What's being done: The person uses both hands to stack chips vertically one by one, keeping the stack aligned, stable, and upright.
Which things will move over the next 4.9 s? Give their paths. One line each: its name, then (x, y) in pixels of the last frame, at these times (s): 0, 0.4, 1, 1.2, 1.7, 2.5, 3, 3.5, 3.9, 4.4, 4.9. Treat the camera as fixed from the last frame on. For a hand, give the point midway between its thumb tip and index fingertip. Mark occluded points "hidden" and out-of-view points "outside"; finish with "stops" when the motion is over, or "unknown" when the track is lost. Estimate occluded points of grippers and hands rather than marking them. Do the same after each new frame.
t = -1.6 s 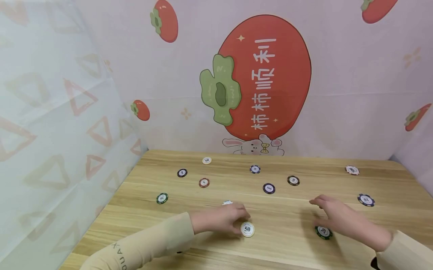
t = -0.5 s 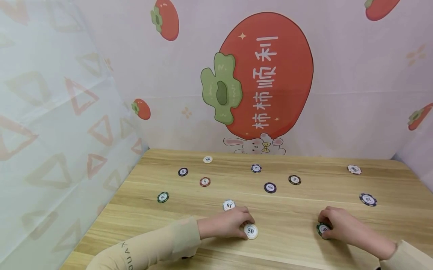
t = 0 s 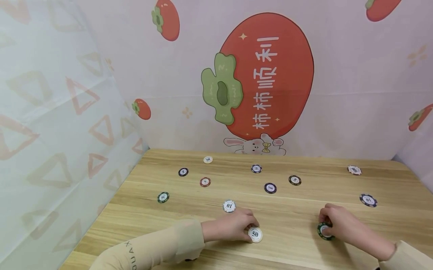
green 20 poker chip: (325, 232) (326, 230) (309, 228) (304, 226) (290, 223) (272, 228) (266, 232) (263, 233) (260, 234) stops
right hand: (320, 229) (321, 229) (305, 224) (301, 223) (289, 221) (273, 226) (267, 229) (264, 230) (262, 230) (261, 232) (262, 228)

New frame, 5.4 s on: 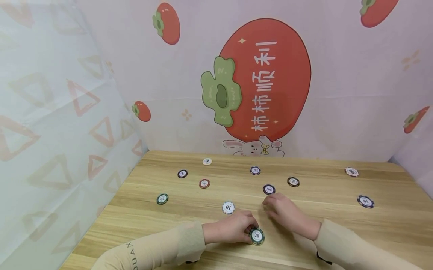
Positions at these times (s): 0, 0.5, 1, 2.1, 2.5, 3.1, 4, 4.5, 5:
purple 500 poker chip: (269, 190) (269, 190) (268, 191) (269, 189) (271, 191) (272, 191) (273, 204) (271, 213) (269, 222)
right hand: (263, 209) (264, 195) (263, 191) (264, 189) (266, 190) (267, 191) (268, 200) (267, 210) (266, 220)

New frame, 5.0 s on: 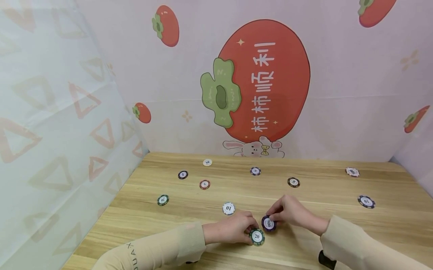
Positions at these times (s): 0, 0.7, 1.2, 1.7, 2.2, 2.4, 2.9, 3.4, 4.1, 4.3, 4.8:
purple 500 poker chip: (269, 223) (266, 232) (262, 235) (259, 236) (256, 239) stops
right hand: (265, 220) (265, 229) (264, 233) (261, 236) (259, 239) (259, 240) (259, 231) (269, 213) (281, 194) (283, 189) (285, 185)

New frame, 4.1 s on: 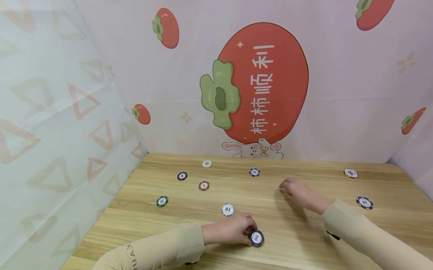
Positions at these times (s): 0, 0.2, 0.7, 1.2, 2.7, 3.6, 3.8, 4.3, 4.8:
black 100 poker chip: (291, 182) (291, 182) (290, 182) (290, 183) (293, 188) (286, 206) (284, 209) (280, 214) (276, 219)
right hand: (280, 192) (283, 187) (285, 184) (286, 184) (289, 190) (280, 206) (279, 207) (275, 211) (271, 216)

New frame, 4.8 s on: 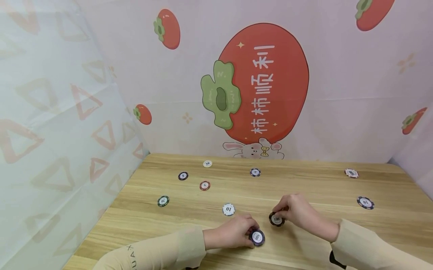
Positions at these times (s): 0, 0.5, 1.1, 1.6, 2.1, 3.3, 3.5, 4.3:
black 100 poker chip: (277, 219) (272, 226) (267, 233) (263, 235) (260, 236) stops
right hand: (271, 215) (267, 222) (264, 230) (263, 232) (260, 235) (262, 226) (267, 221) (295, 202)

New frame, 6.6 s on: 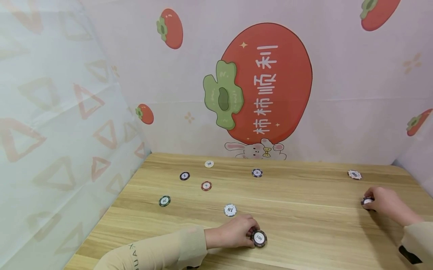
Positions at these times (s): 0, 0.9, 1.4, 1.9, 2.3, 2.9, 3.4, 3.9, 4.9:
blue 10 poker chip: (367, 203) (366, 208) (351, 210) (332, 216) (322, 220) (304, 224) (290, 225) (282, 229) (269, 235)
right hand: (366, 202) (363, 205) (346, 210) (326, 216) (316, 220) (300, 221) (287, 222) (280, 225) (269, 232)

